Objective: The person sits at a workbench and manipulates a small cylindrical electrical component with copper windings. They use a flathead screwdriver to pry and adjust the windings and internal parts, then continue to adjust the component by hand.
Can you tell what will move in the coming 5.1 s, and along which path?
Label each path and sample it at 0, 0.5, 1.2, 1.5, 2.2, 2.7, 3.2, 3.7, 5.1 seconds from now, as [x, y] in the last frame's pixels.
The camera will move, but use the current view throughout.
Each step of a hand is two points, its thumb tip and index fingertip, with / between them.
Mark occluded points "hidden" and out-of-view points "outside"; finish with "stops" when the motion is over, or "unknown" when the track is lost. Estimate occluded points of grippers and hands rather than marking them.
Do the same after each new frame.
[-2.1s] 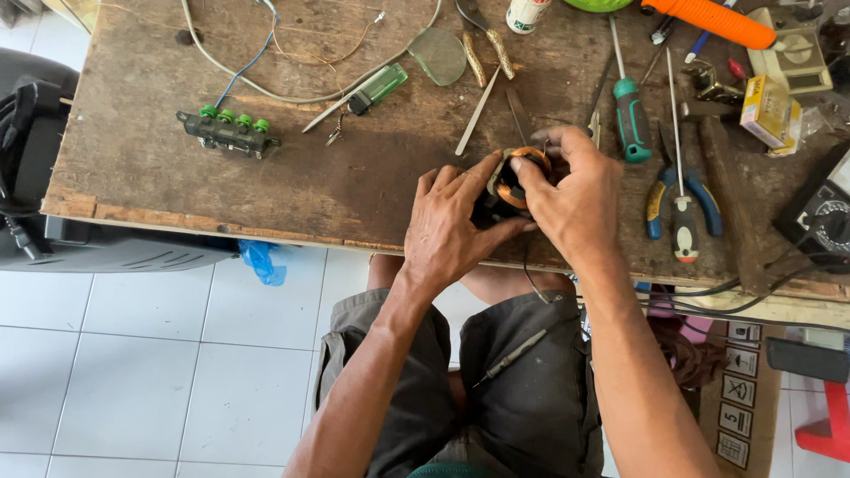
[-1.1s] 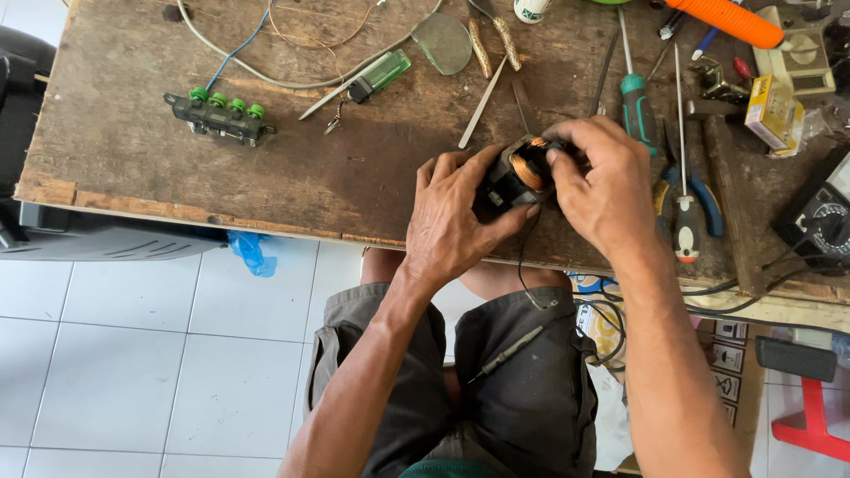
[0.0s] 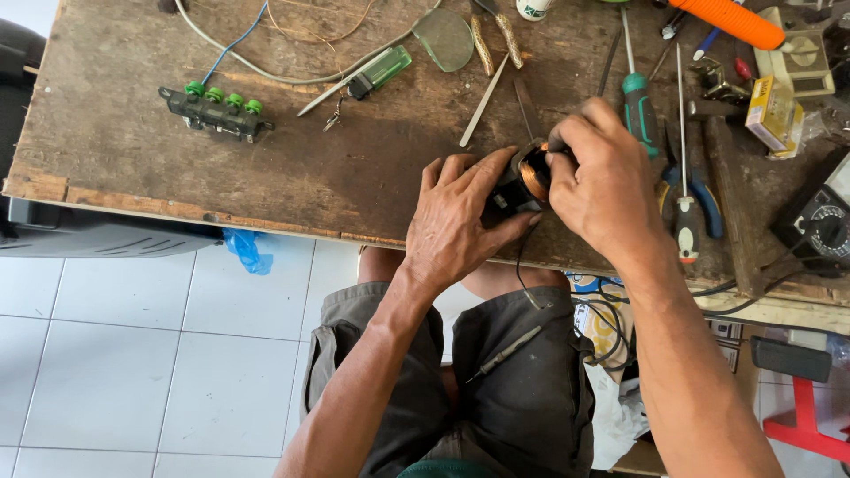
motor stator with copper windings: [523, 181] [524, 174] [525, 182] [524, 181] [525, 173] [535, 186] [537, 195] stops
left hand: [532, 221]/[516, 148] [530, 214]/[501, 146] [535, 221]/[510, 147] [534, 221]/[510, 146] [538, 213]/[504, 146] [542, 234]/[521, 160] [541, 240]/[526, 175] stops
right hand: [552, 154]/[557, 147] [551, 156]/[564, 127] [538, 159]/[550, 143] [544, 149]/[549, 141] [567, 147]/[564, 135] [557, 176]/[569, 147] [552, 179]/[565, 161] [554, 174]/[566, 160] [568, 186]/[576, 183]

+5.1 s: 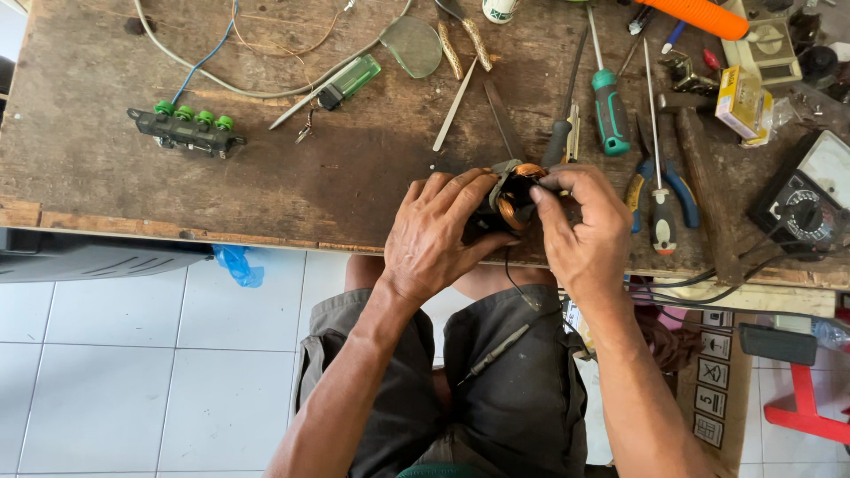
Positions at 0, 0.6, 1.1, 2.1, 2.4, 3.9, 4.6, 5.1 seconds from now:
right hand: [537, 185]/[545, 182] [532, 186]/[536, 179] [535, 189]/[536, 179] [528, 163]/[530, 145] [523, 171]/[510, 158] [544, 186]/[545, 158] [542, 165]/[541, 155] [527, 208]/[545, 163]

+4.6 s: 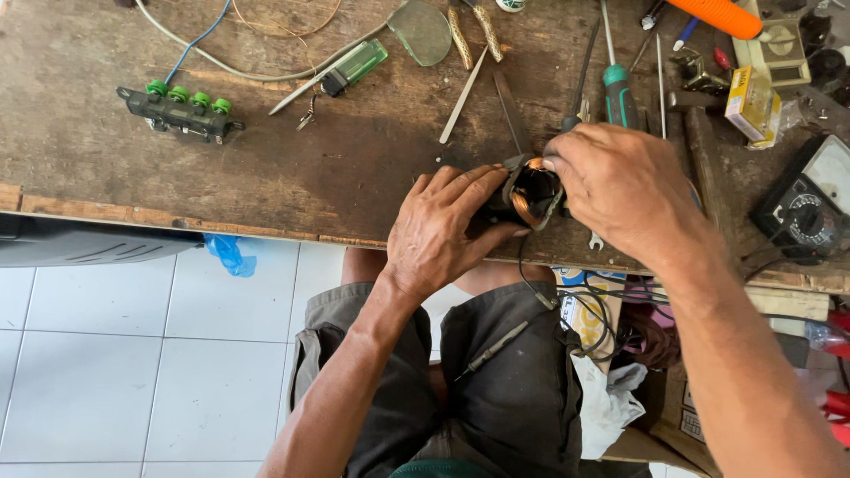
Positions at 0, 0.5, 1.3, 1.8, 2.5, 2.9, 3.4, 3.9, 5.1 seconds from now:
left hand: [523, 231]/[505, 175] [520, 228]/[500, 171] [513, 170]/[516, 151] [519, 159]/[517, 147] [520, 165]/[511, 164] [505, 171]/[518, 155] stops
right hand: [554, 161]/[554, 151] [539, 205]/[557, 159] [500, 223]/[562, 151] [493, 224]/[558, 152] stops

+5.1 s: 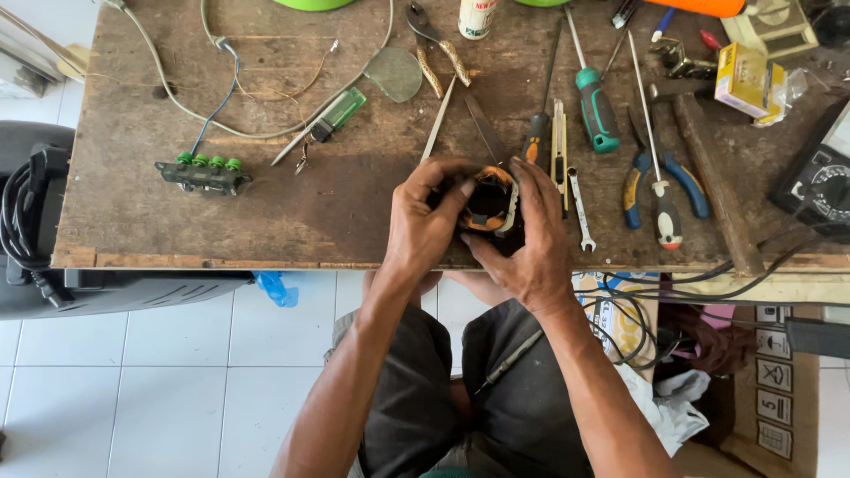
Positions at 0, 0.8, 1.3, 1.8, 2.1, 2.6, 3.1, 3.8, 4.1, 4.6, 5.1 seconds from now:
motor stator with copper windings: [489, 200] [488, 201] [488, 201] [488, 201] [488, 201] [486, 201] [487, 201] [499, 189] stops
left hand: [472, 184]/[478, 168] [477, 189]/[473, 177] [473, 187]/[470, 175] [469, 181]/[466, 174] [472, 178]/[470, 170] [474, 170]/[479, 164] [473, 172]/[481, 163] [470, 178]/[475, 164] [472, 175]/[476, 163] [487, 170]/[481, 166] [477, 166]/[479, 162]
right hand: [466, 233]/[512, 164] [464, 232]/[510, 163] [464, 232]/[512, 164] [464, 232]/[511, 164] [462, 231]/[511, 164] [461, 231]/[510, 164] [461, 232]/[512, 163] [469, 229]/[525, 166] [490, 219]/[533, 162] [482, 223]/[532, 162] [478, 219]/[526, 160]

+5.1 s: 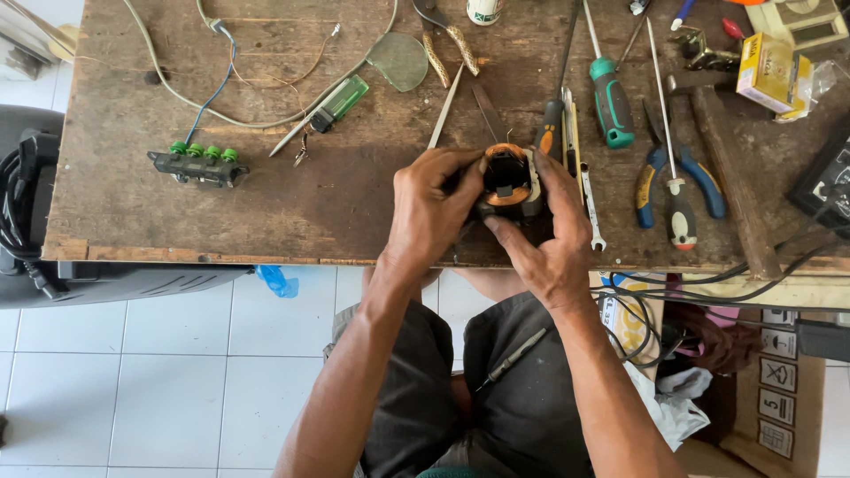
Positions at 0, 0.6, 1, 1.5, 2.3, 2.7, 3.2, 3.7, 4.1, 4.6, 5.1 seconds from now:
motor stator with copper windings: [509, 182] [486, 181] [485, 183] [487, 184] [489, 184] [491, 184] [496, 185] [501, 180] stops
left hand: [486, 162]/[488, 157] [461, 160]/[467, 151] [462, 163]/[469, 153] [459, 165]/[468, 155] [468, 166]/[470, 156] [469, 164]/[470, 158] [474, 165]/[472, 159] [477, 164]/[474, 160] [473, 166]/[471, 158] stops
right hand: [486, 217]/[538, 156] [471, 213]/[519, 150] [470, 218]/[520, 153] [470, 217]/[518, 155] [472, 217]/[520, 153] stops

